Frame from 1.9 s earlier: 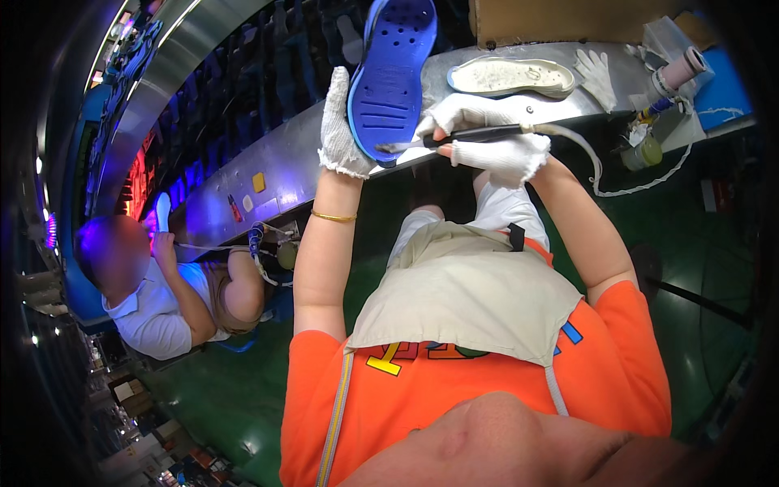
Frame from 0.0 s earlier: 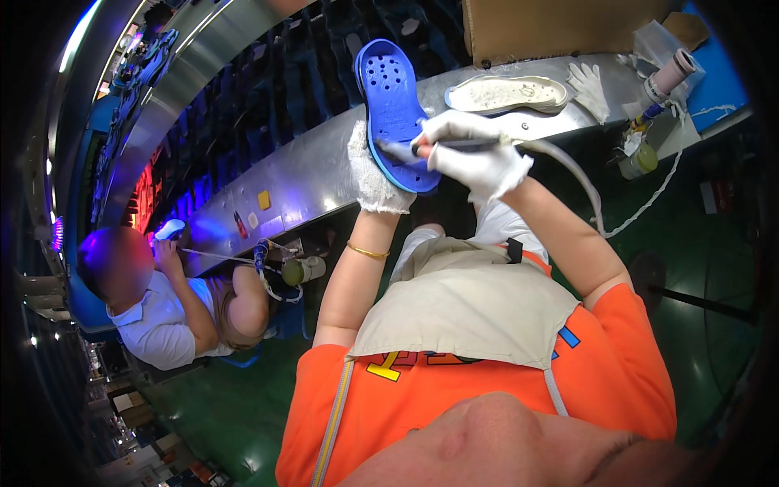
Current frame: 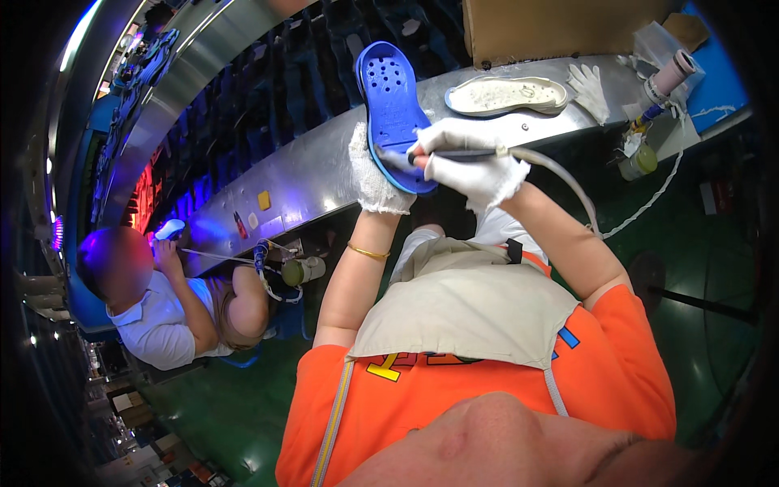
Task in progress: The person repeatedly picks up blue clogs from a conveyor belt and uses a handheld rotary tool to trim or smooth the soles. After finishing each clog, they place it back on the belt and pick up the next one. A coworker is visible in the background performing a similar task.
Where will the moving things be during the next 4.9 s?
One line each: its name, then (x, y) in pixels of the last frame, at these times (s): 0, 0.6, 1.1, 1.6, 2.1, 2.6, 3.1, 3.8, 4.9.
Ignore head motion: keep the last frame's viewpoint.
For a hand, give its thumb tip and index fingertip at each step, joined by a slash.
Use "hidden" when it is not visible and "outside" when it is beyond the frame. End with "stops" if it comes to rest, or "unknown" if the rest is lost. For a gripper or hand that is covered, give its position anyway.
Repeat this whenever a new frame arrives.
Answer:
black pen-shaped tool with hose: (448, 155) (474, 81) (461, 121) (498, 85) (497, 96) (484, 100) (487, 108) (440, 133) (468, 206)
blue clog sole: (397, 117) (414, 126) (378, 104) outside outside outside outside hidden hidden
blue clog sole: hidden hidden hidden hidden hidden hidden (183, 15) (393, 184) (421, 198)
left hand: (359, 131)/(399, 115) (372, 132)/(421, 113) (334, 105)/(381, 90) outside outside (170, 47)/(162, 53) (188, 22)/(174, 31) (322, 168)/(379, 133) (365, 156)/(421, 149)
right hand: (425, 166)/(425, 160) (446, 86)/(447, 76) (455, 125)/(448, 117) (481, 96)/(477, 80) (486, 109)/(480, 93) (472, 112)/(472, 100) (471, 118)/(471, 104) (420, 146)/(422, 130) (454, 211)/(456, 201)

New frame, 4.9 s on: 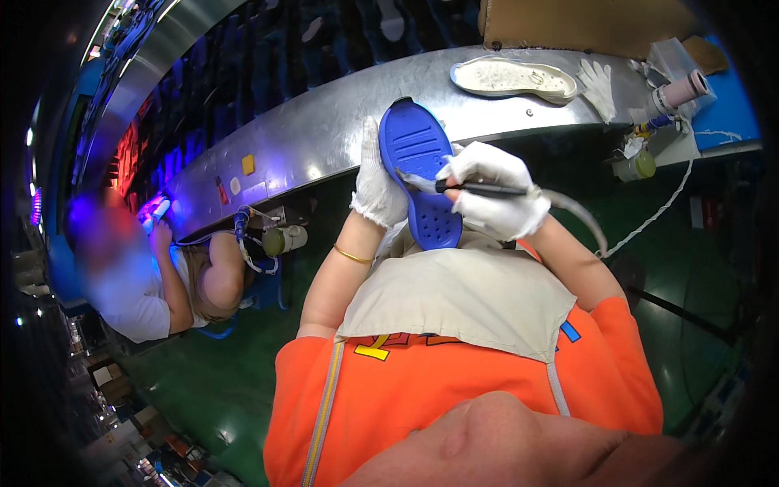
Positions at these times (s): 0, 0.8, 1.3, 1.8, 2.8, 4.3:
black pen-shaped tool with hose: (472, 187) (463, 137) (450, 137) (449, 135) (460, 108) (452, 130)
blue clog sole: (420, 173) (357, 105) (358, 78) (388, 97) (361, 123) (379, 85)
left hand: (364, 123)/(424, 121) (295, 125)/(380, 70) (293, 97)/(388, 59) (370, 54)/(408, 78) (313, 91)/(369, 88) (325, 109)/(384, 78)
right hand: (457, 190)/(460, 181) (434, 150)/(434, 143) (434, 152)/(434, 142) (435, 154)/(431, 145) (445, 123)/(444, 105) (430, 138)/(432, 128)

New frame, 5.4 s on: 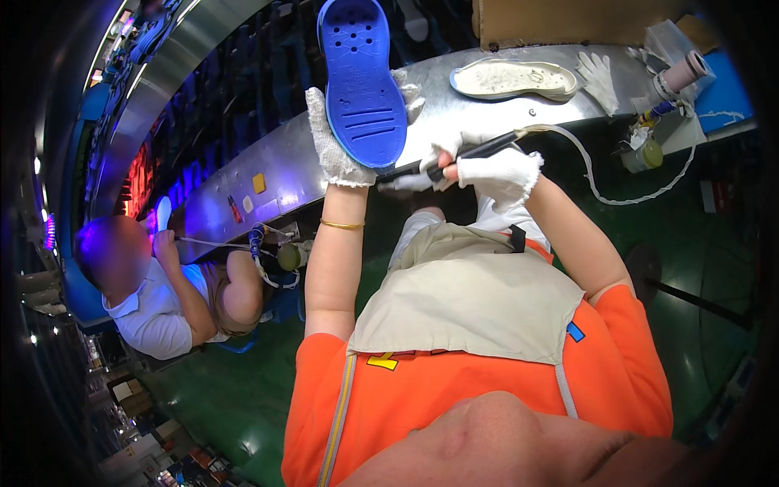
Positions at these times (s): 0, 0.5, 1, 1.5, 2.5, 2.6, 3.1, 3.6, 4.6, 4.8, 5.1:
black pen-shaped tool with hose: (463, 159) (444, 136) (475, 122) (471, 115) (449, 120) (468, 88) (455, 62) (461, 115) (540, 83) (532, 80) (524, 80)
blue clog sole: (363, 83) (409, 96) (422, 120) (411, 93) (398, 105) (406, 109) (413, 107) (394, 100) outside outside outside
left hand: (314, 91)/(377, 67) (370, 68)/(412, 77) (408, 83)/(431, 103) (365, 78)/(418, 81) (355, 118)/(405, 101) (358, 118)/(407, 95) (367, 109)/(423, 89) (347, 100)/(393, 83) outside outside outside
right hand: (444, 171)/(439, 159) (438, 157)/(426, 149) (466, 147)/(452, 140) (458, 136)/(447, 128) (428, 128)/(424, 120) (437, 94)/(434, 87) (437, 68)/(439, 54) (462, 130)/(452, 119) (524, 97)/(530, 80) (513, 89)/(519, 76) (507, 90)/(511, 75)

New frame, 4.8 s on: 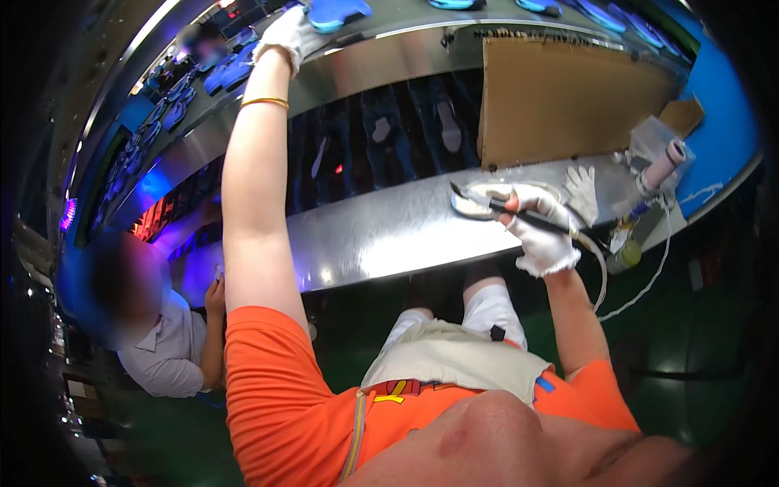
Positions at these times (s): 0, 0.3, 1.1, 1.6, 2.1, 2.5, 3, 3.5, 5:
black pen-shaped tool with hose: (516, 212) (512, 209) (498, 235) (484, 234) (451, 250) (457, 268) (474, 288) (452, 275) (456, 241)
blue clog sole: (337, 11) (355, 14) (355, 14) hidden hidden hidden hidden hidden hidden
blue clog sole: hidden hidden (267, 54) (392, 247) (423, 267) (419, 270) (432, 283) (383, 234) (403, 220)
left hand: (322, 26)/(311, 11) (266, 56)/(255, 41) (259, 74)/(261, 72) (342, 227)/(385, 209) (381, 246)/(420, 232) (371, 244)/(414, 235) (395, 262)/(442, 259) (334, 243)/(395, 206) (398, 178)/(421, 200)
right hand: (501, 219)/(507, 209) (499, 217)/(503, 205) (479, 243)/(482, 225) (463, 243)/(460, 220) (432, 255)/(433, 234) (438, 279)/(435, 262) (461, 294)/(460, 285) (433, 284)/(435, 276) (442, 254)/(441, 245)

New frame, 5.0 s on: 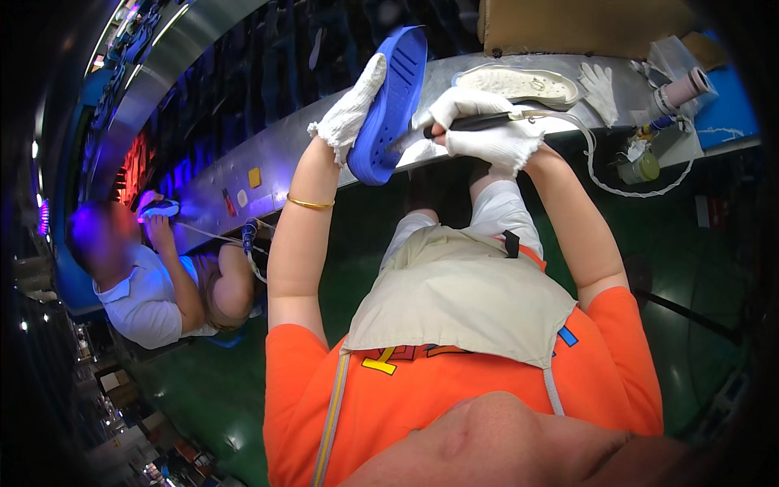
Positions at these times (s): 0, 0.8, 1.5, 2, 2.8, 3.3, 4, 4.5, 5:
black pen-shaped tool with hose: (460, 125) (473, 117) (460, 154) (469, 140) (464, 144) (465, 142) (466, 133) (510, 115) (475, 131)
blue clog sole: (389, 106) (414, 145) (396, 132) (392, 107) (386, 84) (397, 78) (433, 113) (430, 117) (404, 100)
left hand: (377, 54)/(410, 82) (378, 129)/(410, 111) (330, 122)/(394, 98) (337, 123)/(393, 93) (331, 95)/(385, 72) (343, 72)/(402, 64) (421, 78)/(442, 102) (411, 77)/(440, 101) (365, 99)/(408, 86)
right hand: (444, 142)/(441, 132) (447, 126)/(448, 112) (439, 165)/(435, 154) (443, 150)/(444, 137) (443, 159)/(439, 148) (450, 159)/(448, 145) (462, 151)/(453, 144) (497, 139)/(483, 127) (452, 146)/(445, 137)

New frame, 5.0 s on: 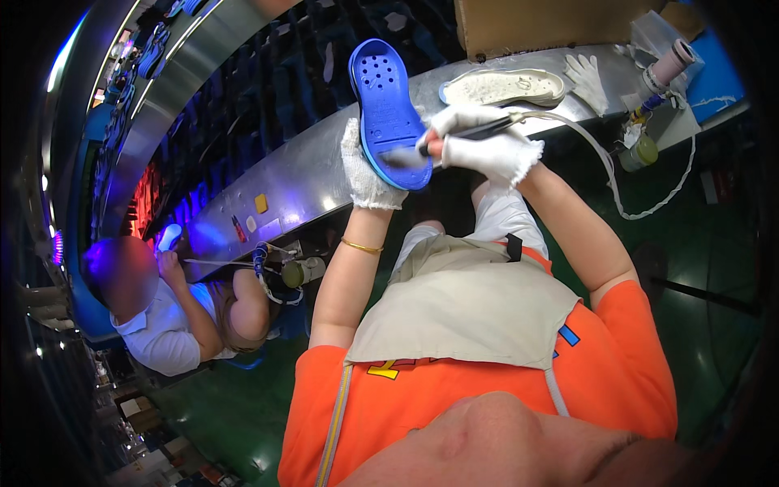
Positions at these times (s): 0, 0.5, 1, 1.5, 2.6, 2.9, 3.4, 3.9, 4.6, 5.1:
black pen-shaped tool with hose: (456, 138) (444, 130) (449, 104) (443, 115) (502, 85) (499, 88) (486, 100) (476, 112) (452, 124) (460, 143)
blue clog sole: (389, 116) (396, 125) (404, 126) (400, 123) outside outside outside outside hidden hidden
blue clog sole: hidden hidden hidden hidden hidden hidden hidden (168, 14) (410, 177) (421, 176)
left hand: (353, 120)/(393, 102) (362, 133)/(397, 112) (371, 133)/(404, 108) (361, 127)/(407, 106) outside outside (162, 55)/(151, 58) (177, 18)/(153, 36) (335, 159)/(394, 124) (353, 157)/(405, 132)
right hand: (436, 155)/(429, 148) (421, 140)/(417, 129) (421, 113)/(419, 101) (436, 125)/(430, 112) (487, 96)/(485, 80) (485, 100)/(482, 83) (472, 110)/(471, 98) (461, 125)/(461, 113) (432, 136)/(429, 115) (438, 157)/(434, 136)

